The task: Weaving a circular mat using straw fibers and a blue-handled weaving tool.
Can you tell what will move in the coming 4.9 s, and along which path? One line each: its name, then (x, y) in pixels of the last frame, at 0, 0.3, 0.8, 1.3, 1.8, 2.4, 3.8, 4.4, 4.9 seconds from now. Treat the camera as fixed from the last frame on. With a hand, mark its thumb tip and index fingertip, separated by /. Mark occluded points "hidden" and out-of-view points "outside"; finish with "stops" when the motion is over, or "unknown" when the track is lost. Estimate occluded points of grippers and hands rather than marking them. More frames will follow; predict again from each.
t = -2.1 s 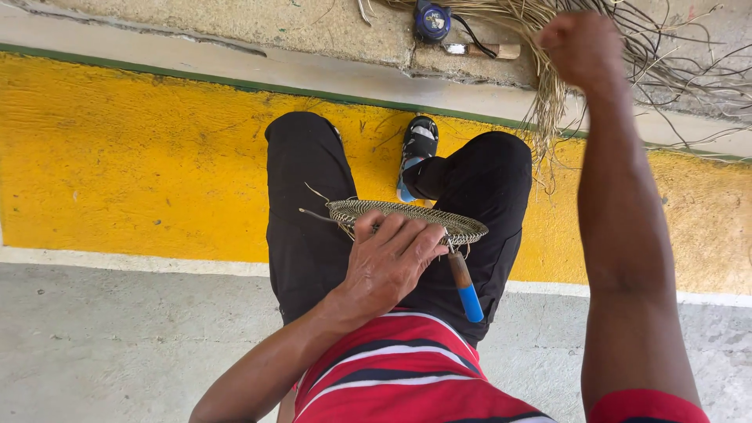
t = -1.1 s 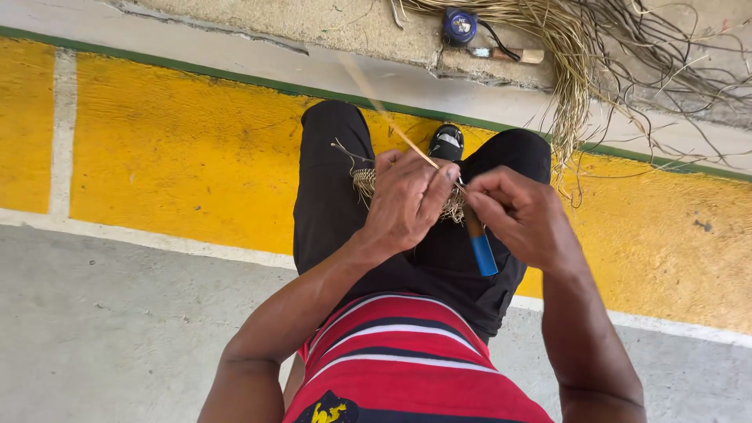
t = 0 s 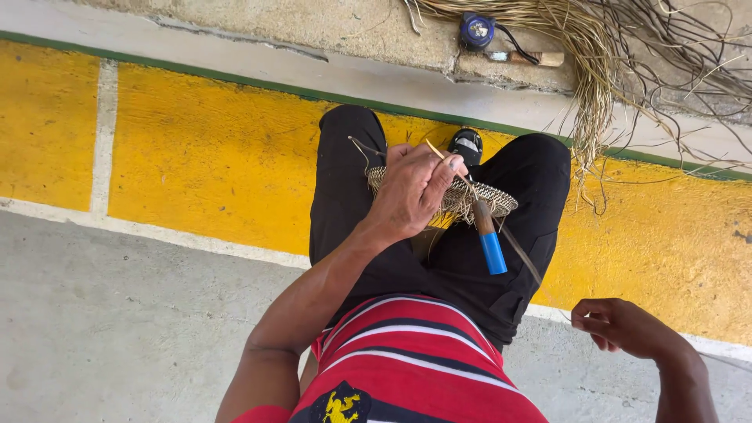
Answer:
round woven straw mat: (444, 196) (448, 194) (458, 194) (466, 195) (454, 183) (460, 197) (450, 201) (430, 209) (427, 206)
blue-handled awl: (488, 235) (489, 237) (493, 237) (486, 253) (472, 285) (465, 310) stops
long straw strand: (517, 249) (520, 234) (443, 169) (479, 202) (449, 289) (481, 247) (461, 227) (482, 270) (485, 268)
left hand: (456, 164)/(462, 173) (460, 178)/(462, 176) (469, 172)/(478, 141) (470, 195)/(470, 180) (475, 169)/(480, 164) (464, 187)/(461, 181) (449, 219)/(450, 205) (436, 230)/(432, 216) (437, 239)/(424, 228)
right hand: (579, 318)/(580, 327) (590, 222)/(585, 215) (470, 181)/(474, 167) (503, 229)/(502, 229) (478, 298)/(477, 289) (485, 253)/(485, 262) (465, 233)/(464, 229) (472, 243)/(471, 232) (458, 236)/(465, 229)

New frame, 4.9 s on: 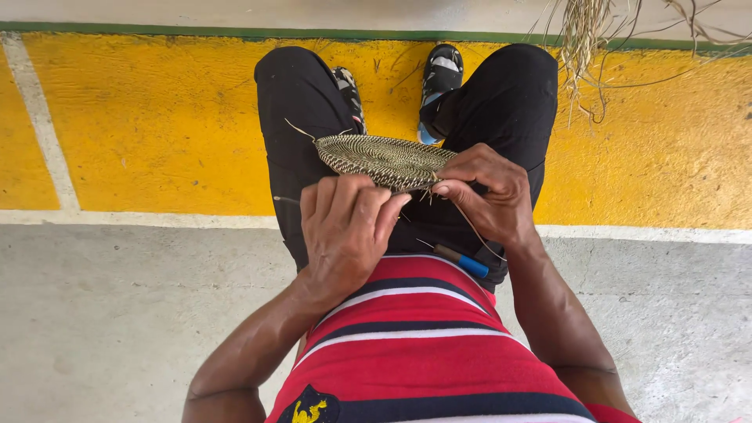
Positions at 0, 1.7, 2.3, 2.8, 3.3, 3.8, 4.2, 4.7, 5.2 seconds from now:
round woven straw mat: (391, 162) (419, 155) (409, 148) (388, 152) (394, 152) (412, 149) (405, 152) (398, 152) (394, 151)
long straw strand: (470, 223) (460, 222) (446, 251) (437, 251) (444, 256) (452, 264) stops
long straw strand: hidden hidden hidden hidden (398, 115) (476, 172) (486, 198) (477, 197) (479, 188)
left hand: (408, 202)/(390, 193) (421, 157)/(438, 141) (411, 144)/(428, 129) (408, 144)/(421, 130) (416, 130)/(418, 135) (426, 149)/(431, 128) (426, 156)/(428, 131) (426, 161)/(430, 128) (426, 159)/(434, 129)
right hand: (435, 190)/(442, 182) (480, 52)/(462, 68) unknown

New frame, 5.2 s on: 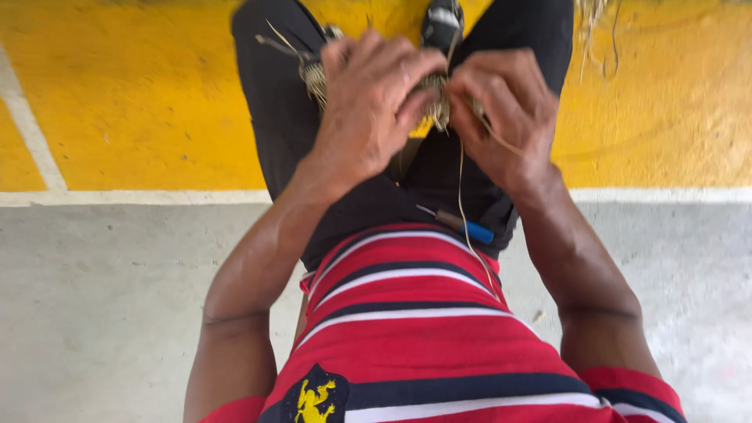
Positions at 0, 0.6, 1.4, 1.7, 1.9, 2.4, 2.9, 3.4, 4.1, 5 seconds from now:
round woven straw mat: (399, 94) (416, 91) (414, 90) (414, 91) (415, 87) (411, 90) (414, 93) (409, 88) (414, 92) (416, 101)
blue-handled awl: (462, 226) (462, 231) (454, 135) (463, 157) (465, 135) (457, 131) (455, 153) (440, 121) (448, 129) (490, 235)
long straw strand: (463, 211) (467, 211) (445, 207) (446, 210) (475, 219) (467, 219) (446, 214) (450, 216) (465, 226) (445, 197)
long straw strand: (491, 132) (595, 147) (523, 172) (552, 148) (505, 159) (488, 148) (537, 133) (515, 140) (501, 145) (441, 45)
left hand: (433, 104)/(443, 66) (444, 97)/(446, 65) (444, 107)/(437, 75) (445, 106)/(438, 75) (447, 106)/(435, 67) (442, 109)/(434, 73) (435, 107)/(432, 73) (434, 101)/(432, 75) (445, 102)/(426, 71) (432, 113)/(424, 81)
right hand: (455, 95)/(458, 88) (477, 243)/(474, 232) (461, 146)/(467, 142) (476, 138)/(474, 135) (470, 152)/(478, 145) (464, 145)/(469, 139) (456, 135)/(461, 132) (445, 132)/(452, 128) (443, 136)/(450, 129) (495, 189)/(504, 182)

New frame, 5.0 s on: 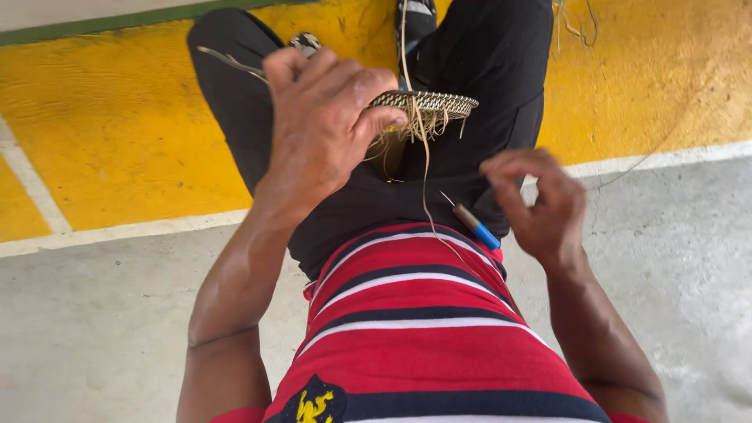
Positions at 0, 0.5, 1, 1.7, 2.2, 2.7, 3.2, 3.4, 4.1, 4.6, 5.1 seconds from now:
round woven straw mat: (385, 106) (371, 104) (377, 112) (386, 108) (391, 117) (382, 112) (386, 112) (385, 110) (370, 104) (382, 111) (384, 115)
long straw strand: (425, 200) (406, 199) (402, 199) (407, 196) (410, 198) (407, 173) (401, 184) (402, 179) (486, 154) (459, 224) (432, 250)
long straw strand: (403, 47) (459, 167) (455, 156) (540, 152) (468, 200) (361, 23) (369, 26) (369, 25) (341, 24) (361, 14) (353, 12)
left hand: (403, 116)/(390, 85) (398, 113)/(397, 73) (392, 115)/(403, 73) (380, 132)/(411, 103) (398, 121)/(409, 89) (396, 116)/(400, 78) (403, 116)/(397, 73) (403, 117)/(398, 79) (389, 112)/(415, 88) (389, 116)/(394, 94) (395, 116)/(398, 97)
right hand: (481, 184)/(488, 177) (411, 116)/(418, 111) (422, 125)/(425, 110) outside (441, 137)/(455, 133) (403, 186)/(420, 199) (394, 212)/(399, 216) (397, 209)/(403, 211) (530, 207)/(511, 212) (437, 78)/(438, 69) (398, 56)/(403, 56)

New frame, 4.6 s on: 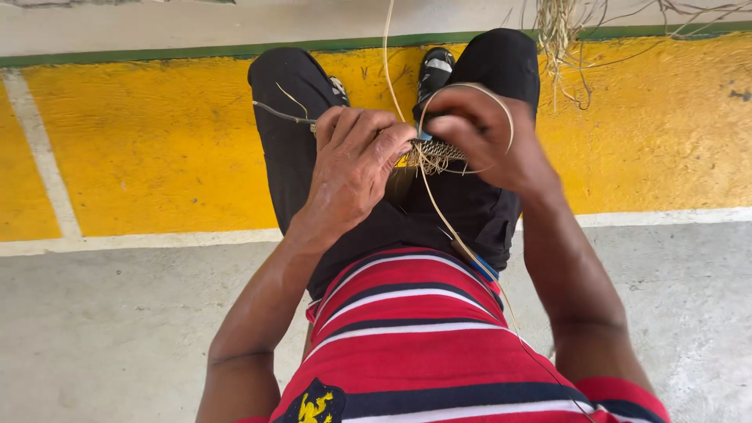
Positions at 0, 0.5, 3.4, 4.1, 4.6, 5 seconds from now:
round woven straw mat: (399, 143) (401, 146) (393, 132) (369, 130) (372, 132) (375, 127)
long straw strand: (464, 244) (440, 267) (439, 253) (433, 246) (434, 256) (439, 253)
long straw strand: (387, 65) (380, 63) (410, 46) (565, 142) (518, 154) (456, 145)
left hand: (405, 147)/(411, 129) (410, 147)/(414, 132) (408, 134)/(404, 104) (397, 113)/(401, 90) (388, 118)/(402, 105) (403, 107)/(403, 104)
right hand: (447, 118)/(448, 110) (415, 99)/(419, 98) outside (647, 137)/(629, 132) (562, 171)/(545, 172) (484, 152)/(466, 158)

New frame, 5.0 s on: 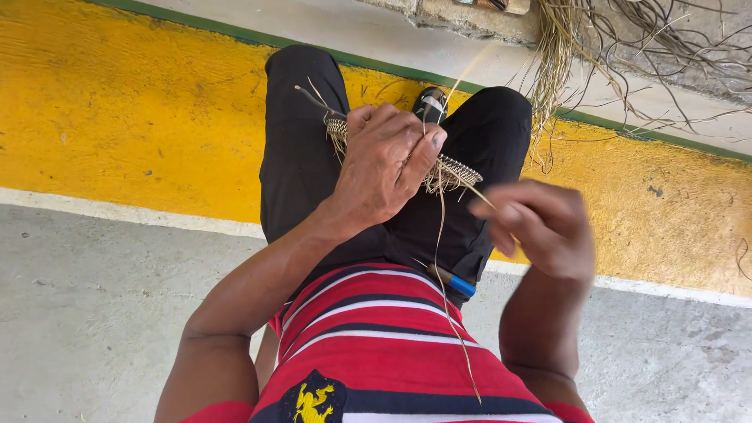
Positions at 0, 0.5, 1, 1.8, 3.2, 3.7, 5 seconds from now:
round woven straw mat: (405, 155) (403, 152) (404, 152) (403, 166) (419, 169) (411, 170) (403, 165)
long straw strand: (442, 284) (443, 286) (446, 287) (435, 289) (455, 301) (453, 303) (449, 298)
long straw strand: (474, 190) (499, 177) (467, 181) (484, 120) (502, 182) (431, 195) hidden
left hand: (440, 145)/(435, 142) (425, 169)/(425, 137) (427, 167)/(426, 134) (423, 188)/(420, 154) (439, 183)/(442, 173) (425, 189)/(452, 172) (428, 174)/(443, 157)
right hand: (497, 201)/(480, 204) (444, 179)/(456, 179) (436, 172)/(445, 171) (441, 177)/(448, 164) (466, 152)/(467, 167) (452, 148)/(441, 155) unknown

